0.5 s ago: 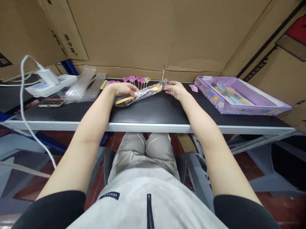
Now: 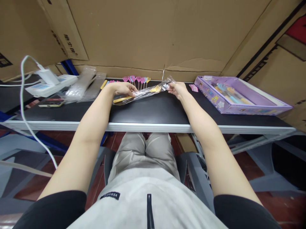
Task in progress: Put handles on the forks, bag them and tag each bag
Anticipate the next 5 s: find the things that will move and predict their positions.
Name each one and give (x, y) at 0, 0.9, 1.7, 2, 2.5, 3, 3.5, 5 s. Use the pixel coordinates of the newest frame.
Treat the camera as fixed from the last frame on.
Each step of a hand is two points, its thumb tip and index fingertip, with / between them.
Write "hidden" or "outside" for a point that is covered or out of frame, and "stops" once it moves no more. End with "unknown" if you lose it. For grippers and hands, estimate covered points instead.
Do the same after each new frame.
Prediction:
yellow-handled fork in a clear plastic bag: (142, 94) (140, 95) (139, 96) (137, 96) (135, 97) stops
small pink tag: (194, 88) (194, 88) (194, 88) (194, 88) (194, 88) (194, 88) (192, 87) (168, 86)
left hand: (135, 97)/(140, 95) (132, 98)/(135, 92) (158, 94)/(157, 86) (168, 97)/(165, 86) (167, 94)/(163, 90) (163, 95)/(160, 87) (164, 95)/(161, 85) (162, 96)/(164, 87)
right hand: (170, 85)/(169, 84) (167, 89)/(167, 85) (167, 89)/(167, 86) (167, 90)/(168, 86) (164, 90)/(165, 87) (193, 89)/(194, 86) (191, 93)/(192, 89) (169, 88)/(170, 85)

